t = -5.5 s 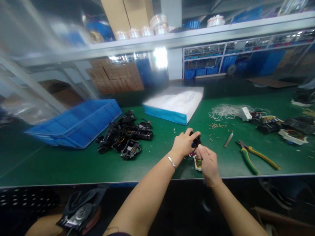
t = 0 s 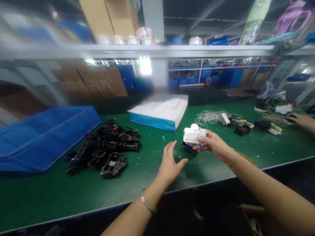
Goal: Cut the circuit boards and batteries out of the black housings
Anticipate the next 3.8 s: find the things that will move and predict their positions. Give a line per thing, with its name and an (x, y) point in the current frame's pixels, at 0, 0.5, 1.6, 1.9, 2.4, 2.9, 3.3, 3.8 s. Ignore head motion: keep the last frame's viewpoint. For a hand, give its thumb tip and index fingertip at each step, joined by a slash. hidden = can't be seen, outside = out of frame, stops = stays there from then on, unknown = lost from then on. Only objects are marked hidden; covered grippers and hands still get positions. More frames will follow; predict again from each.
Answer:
black housing with blue battery: (190, 147) (179, 155) (169, 158) (167, 156) (174, 164) (184, 170) (186, 175) (186, 167)
white cover with circuit board: (194, 135) (180, 142) (191, 157) (190, 156) (200, 134) (197, 131) (199, 132) (194, 133)
left hand: (185, 159)/(177, 141) (185, 158)/(177, 145) (169, 160)/(177, 149) (166, 158)/(171, 149) (172, 165)/(173, 154) (186, 178)/(185, 153) (190, 196)/(187, 162) (188, 158)/(188, 158)
right hand: (197, 137)/(195, 133) (182, 145)/(180, 142) (195, 161)/(192, 149) (190, 164)/(189, 151) (201, 142)/(204, 130) (199, 140)/(201, 125) (200, 141)/(202, 126) (196, 143)/(197, 127)

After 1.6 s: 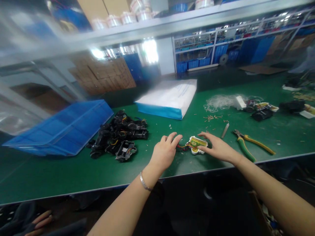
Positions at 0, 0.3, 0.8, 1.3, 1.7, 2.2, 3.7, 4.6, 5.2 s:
black housing with blue battery: (173, 146) (172, 144) (178, 151) (187, 157) (189, 162) (190, 154) (175, 147) (178, 145) (178, 146)
white cover with circuit board: (198, 144) (196, 144) (207, 121) (202, 117) (204, 118) (199, 119) (190, 141) (196, 142) (196, 142)
green and yellow cutting pliers: (247, 142) (247, 142) (247, 142) (247, 142) (247, 142) (247, 142) (247, 142) (247, 142) (216, 163)
left hand: (174, 147)/(182, 136) (171, 146)/(176, 137) (176, 152)/(178, 142) (189, 164)/(189, 140) (192, 181)/(191, 149) (191, 145)/(192, 146) (183, 156)/(179, 147) (182, 148)/(183, 148) (182, 151)/(181, 143)
right hand: (201, 148)/(198, 137) (196, 151)/(195, 138) (207, 129)/(211, 116) (203, 127)/(206, 111) (204, 128)/(206, 111) (200, 130)/(200, 113) (188, 147)/(185, 141) (226, 141)/(237, 132) (219, 160)/(212, 160)

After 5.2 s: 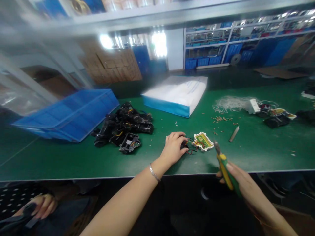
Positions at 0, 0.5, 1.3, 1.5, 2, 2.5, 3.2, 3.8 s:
black housing with blue battery: (184, 144) (181, 145) (177, 142) (177, 142) (177, 142) (178, 143) (179, 146) (181, 153)
green and yellow cutting pliers: (224, 167) (199, 168) (194, 169) (194, 169) (193, 169) (193, 168) (195, 165) (198, 173)
left hand: (188, 150)/(188, 142) (186, 156)/(184, 141) (175, 155)/(182, 143) (176, 156)/(182, 143) (175, 156)/(183, 144) (175, 156)/(183, 144) (177, 160)/(182, 145) (180, 168)/(185, 155)
right hand: (228, 165)/(218, 164) (203, 168)/(197, 164) (196, 168)/(190, 166) (195, 168)/(189, 168) (193, 165)/(187, 164) (193, 165)/(189, 169) (194, 168)/(191, 171) (197, 174)/(193, 173)

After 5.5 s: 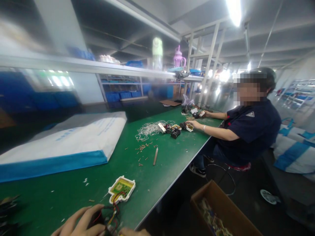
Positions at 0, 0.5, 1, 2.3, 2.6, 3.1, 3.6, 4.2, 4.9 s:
black housing with blue battery: hidden (95, 233) (90, 235) outside (82, 234) outside (66, 223) (91, 219) (87, 231)
white cover with circuit board: (122, 189) (122, 189) (122, 189) (159, 171) (153, 186) (153, 185) (153, 188) (147, 190) (147, 190)
green and yellow cutting pliers: hidden outside (160, 173) hidden (169, 167) stops

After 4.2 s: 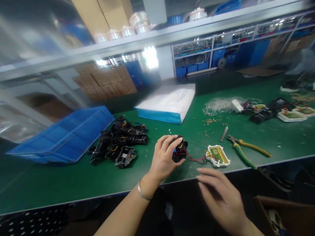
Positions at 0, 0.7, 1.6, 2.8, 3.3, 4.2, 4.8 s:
black housing with blue battery: (179, 149) (176, 154) (165, 154) stops
white cover with circuit board: (218, 155) (218, 155) (203, 142) (186, 142) (186, 143) (187, 144) (190, 147)
slim metal utility knife: (224, 134) (224, 134) (223, 129) (194, 153) (194, 153) (194, 154) (211, 139)
left hand: (183, 158)/(182, 139) (178, 162)/(179, 145) (206, 149)/(202, 132) (188, 148)/(184, 145) (188, 148)/(183, 145) (189, 149)/(185, 146) (188, 146)/(190, 144)
right hand: (204, 187)/(198, 179) (218, 176)/(212, 169) (221, 131)/(221, 132) (194, 155)/(193, 161) (194, 154)/(192, 159) (194, 152)/(191, 159) (204, 142)/(201, 141)

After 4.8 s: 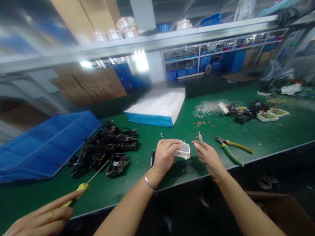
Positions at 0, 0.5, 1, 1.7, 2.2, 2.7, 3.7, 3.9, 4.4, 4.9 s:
black housing with blue battery: (155, 158) (155, 158) (155, 158) (164, 162) (167, 163) (168, 163) (167, 159) (165, 157) (160, 160) (164, 157)
white cover with circuit board: (182, 150) (183, 153) (187, 152) (195, 153) stops
slim metal utility knife: (201, 141) (211, 131) (216, 142) stops
left hand: (180, 150)/(182, 148) (182, 155)/(184, 151) (191, 159)/(188, 148) (169, 176)/(165, 155) (164, 171)/(174, 153) (174, 176)/(172, 154) (168, 166)/(170, 151) (166, 165)/(169, 150) (160, 167)/(166, 153) (166, 162)/(168, 153)
right hand: (195, 145)/(192, 144) (204, 132)/(205, 132) (198, 150)/(197, 135) (181, 163)/(176, 156) (173, 165)/(171, 161) (169, 167)/(171, 172) (192, 157)/(190, 166) (186, 159)/(187, 148) (169, 168)/(169, 160) (171, 157)/(169, 163)

